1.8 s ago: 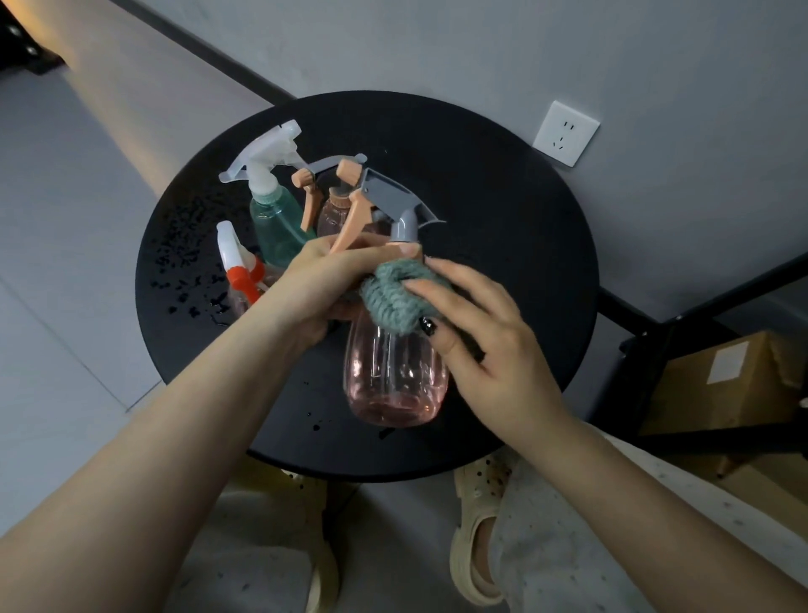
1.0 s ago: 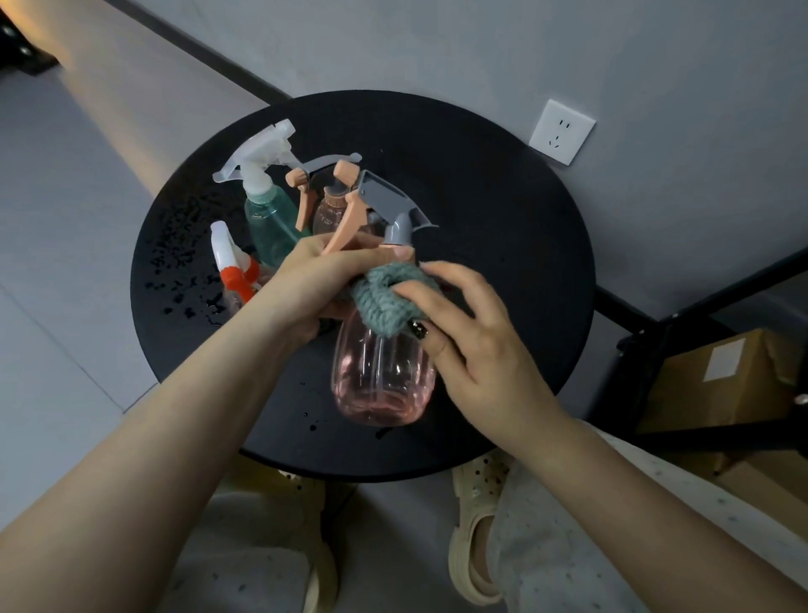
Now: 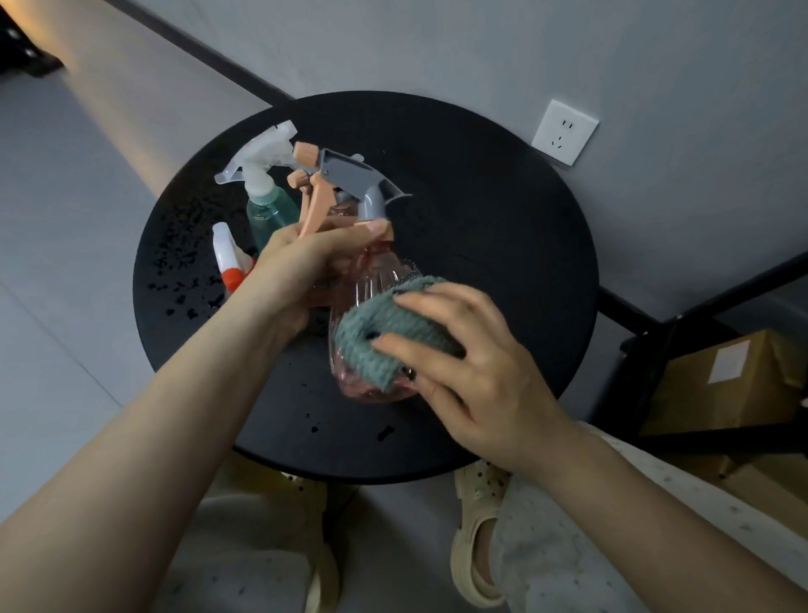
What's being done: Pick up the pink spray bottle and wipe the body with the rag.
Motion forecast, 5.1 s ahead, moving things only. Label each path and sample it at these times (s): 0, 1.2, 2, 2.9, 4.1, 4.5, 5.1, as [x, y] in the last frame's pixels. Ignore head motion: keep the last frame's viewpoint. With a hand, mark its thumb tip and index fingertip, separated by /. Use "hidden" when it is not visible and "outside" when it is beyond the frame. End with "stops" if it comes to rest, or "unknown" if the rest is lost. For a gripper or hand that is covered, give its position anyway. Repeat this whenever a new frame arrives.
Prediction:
pink spray bottle with grey and peach trigger: [371, 281] [395, 342] [396, 343] [390, 348] [384, 281] [382, 277] [403, 360]
green knitted rag: [385, 331] [399, 298] [400, 299] [392, 305] [451, 276] [395, 336] [395, 311]
left hand: [388, 229]/[380, 228] [415, 257]/[410, 258] [421, 255]/[411, 259] [411, 255]/[402, 256] [366, 189]/[391, 206] [387, 222]/[388, 251] [406, 247]/[411, 254]
right hand: [418, 357]/[382, 326] [433, 322]/[408, 279] [433, 320]/[407, 280] [426, 328]/[401, 285] [396, 383]/[444, 248] [415, 363]/[395, 323] [424, 324]/[399, 286]

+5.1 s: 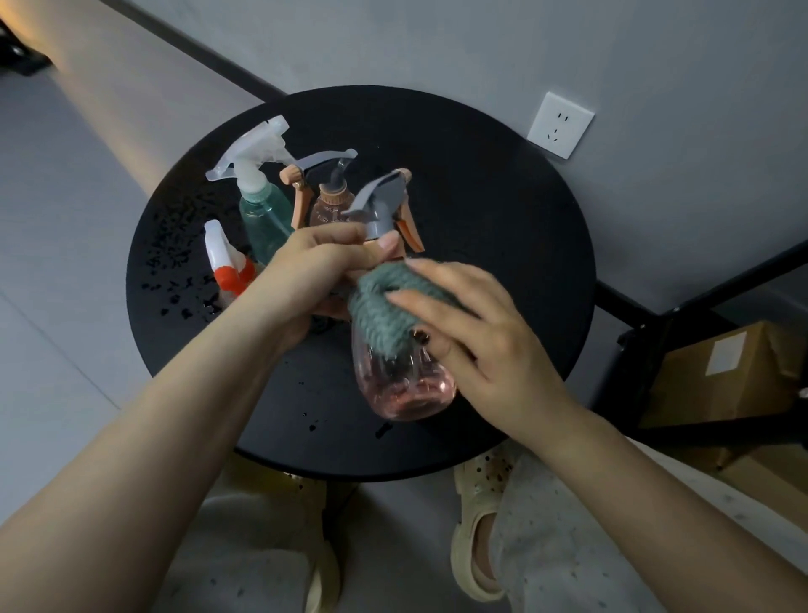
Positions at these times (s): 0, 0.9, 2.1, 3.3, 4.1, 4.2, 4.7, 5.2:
pink spray bottle with grey and peach trigger: [399, 356] [395, 343] [374, 302] [388, 354] [389, 337] [388, 348] [391, 273] [408, 295]
green knitted rag: [390, 307] [392, 298] [372, 366] [384, 310] [389, 293] [387, 304] [399, 316] [462, 305]
left hand: [400, 242]/[405, 250] [393, 247]/[393, 264] [382, 230]/[376, 251] [394, 236]/[392, 259] [391, 232]/[392, 255] [386, 228]/[387, 248] [399, 216]/[404, 235] [410, 211]/[413, 228]
right hand: [420, 320]/[394, 281] [423, 316]/[402, 270] [392, 386]/[361, 369] [416, 332]/[387, 290] [420, 314]/[400, 269] [422, 328]/[393, 281] [431, 334]/[397, 300] [468, 299]/[457, 262]

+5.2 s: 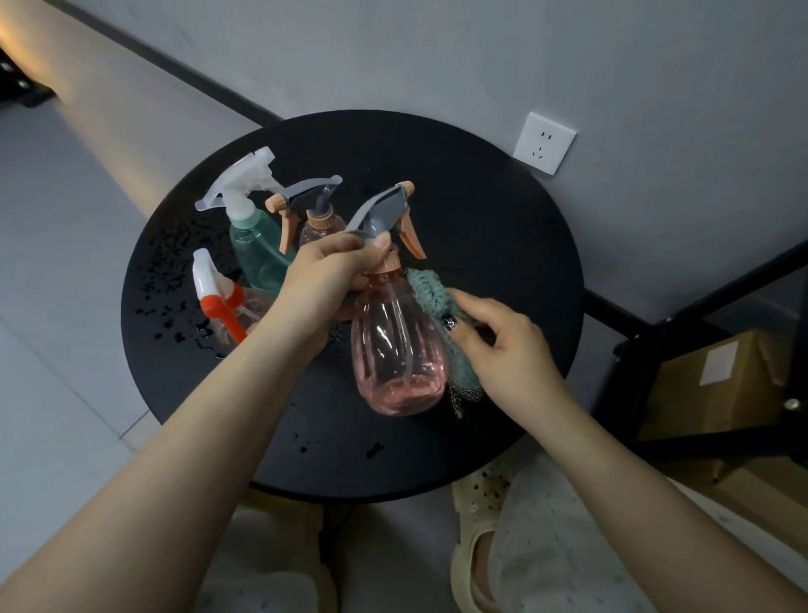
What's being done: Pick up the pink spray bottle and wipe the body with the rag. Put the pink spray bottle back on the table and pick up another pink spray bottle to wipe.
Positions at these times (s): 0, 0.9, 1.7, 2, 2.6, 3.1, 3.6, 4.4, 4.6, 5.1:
pink spray bottle with grey and peach trigger: [393, 316] [540, 259] [544, 253] stops
pink spray bottle with white and red trigger: [231, 307] [231, 307] [231, 307] [231, 307] [204, 319] [288, 342] [300, 369] [308, 385] [300, 346] [320, 379]
green knitted rag: [444, 326] [569, 276] [502, 315] [405, 333] [354, 336] [349, 327] [291, 328] [288, 349] [277, 426] [304, 341]
left hand: [389, 238]/[392, 253] [573, 217]/[564, 212] [455, 244]/[453, 198] [263, 264]/[231, 200] [190, 274]/[191, 271] [244, 264]/[241, 265] [263, 239]/[262, 247] [293, 249]/[293, 258] [284, 249]/[278, 252] [305, 251]/[306, 259]
right hand: [450, 320]/[439, 284] [585, 254]/[584, 233] [517, 296]/[510, 275] [417, 313]/[405, 289] [362, 313]/[343, 290] [355, 312]/[331, 278] [319, 352]/[290, 308] [300, 373]/[282, 339] [299, 431]/[272, 418] [325, 362]/[300, 321]

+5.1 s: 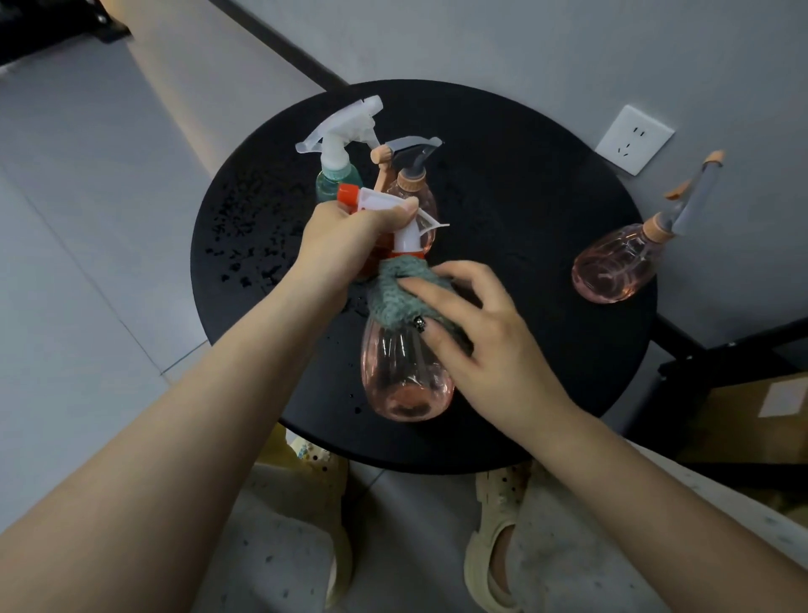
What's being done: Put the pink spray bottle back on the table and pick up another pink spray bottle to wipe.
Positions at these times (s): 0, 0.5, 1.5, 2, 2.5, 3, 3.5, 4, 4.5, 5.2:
pink spray bottle with white and red trigger: [405, 339] [396, 304] [407, 348] [397, 312] [402, 358] [413, 354] [389, 293] [409, 355] [413, 288] [406, 283]
green knitted rag: [407, 294] [372, 373] [407, 304] [383, 392] [398, 319] [412, 312] [403, 382] [412, 308] [406, 333] [410, 326]
left hand: [414, 205]/[410, 214] [403, 201]/[399, 207] [422, 208]/[416, 218] [408, 202]/[399, 208] [404, 198]/[396, 205] [423, 205]/[421, 214] [382, 171]/[375, 185] [415, 195]/[414, 209] [424, 197]/[421, 208] [409, 188]/[405, 195]
right hand: [428, 319]/[403, 274] [396, 384]/[372, 363] [424, 327]/[408, 291] [398, 402]/[376, 378] [416, 337]/[396, 301] [440, 331]/[417, 295] [419, 394]/[398, 379] [441, 327]/[418, 291] [428, 349]/[408, 318] [432, 346]/[410, 315]

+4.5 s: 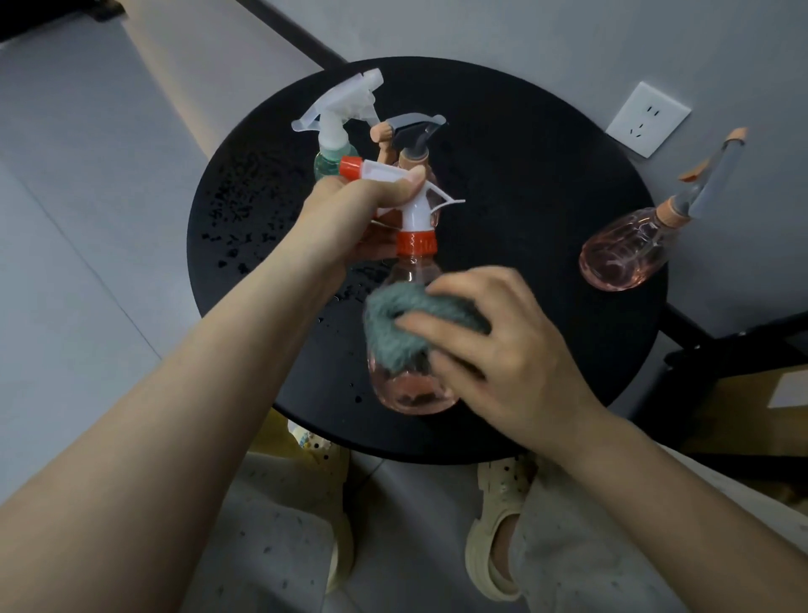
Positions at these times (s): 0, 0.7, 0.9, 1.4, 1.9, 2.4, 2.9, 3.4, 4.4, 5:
pink spray bottle with white and red trigger: [414, 274] [407, 269] [418, 325] [410, 260] [424, 254] [440, 247] [411, 240] [434, 311] [424, 331] [426, 319]
green knitted rag: [407, 321] [410, 314] [428, 279] [478, 299] [486, 284] [502, 271] [474, 252] [430, 267] [416, 285] [425, 271]
left hand: [425, 177]/[422, 189] [409, 167]/[405, 175] [426, 180]/[423, 192] [384, 122]/[393, 135] [418, 89]/[404, 110] [454, 143]/[413, 161] [397, 136]/[386, 162] [457, 185]/[429, 210] [447, 165]/[421, 203] [453, 179]/[425, 216]
right hand: [429, 337]/[408, 305] [433, 335]/[410, 302] [455, 297]/[435, 257] [475, 287]/[461, 257] [437, 345]/[448, 270] [427, 331]/[475, 252] [476, 292]/[479, 228] [457, 287]/[431, 247] [439, 304]/[416, 266] [443, 287]/[427, 245]

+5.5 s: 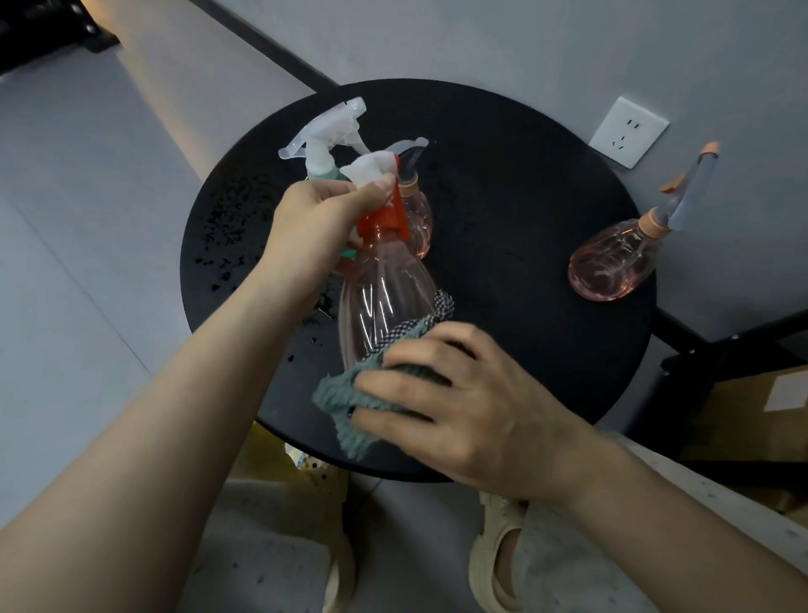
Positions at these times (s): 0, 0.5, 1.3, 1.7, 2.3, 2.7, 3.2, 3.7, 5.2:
pink spray bottle with white and red trigger: [385, 288] [402, 348] [388, 351] [380, 285] [371, 280] [402, 326] [379, 281] [389, 267] [432, 257]
green knitted rag: [372, 387] [399, 298] [391, 300] [369, 367] [379, 371] [416, 279] [380, 365] [378, 329] [500, 307]
left hand: [394, 175]/[384, 219] [426, 194]/[396, 242] [406, 187]/[398, 233] [391, 172]/[395, 212] [373, 162]/[385, 197] [420, 187]/[416, 232] [391, 177]/[393, 220] [402, 190]/[399, 229] [417, 152]/[419, 180]
right hand: [381, 400]/[359, 392] [423, 317]/[402, 277] [422, 322]/[402, 280] [393, 371]/[368, 346] [398, 385]/[372, 366] [438, 297]/[422, 248] [395, 397]/[362, 379] [409, 351]/[381, 309] [495, 288]/[484, 267]

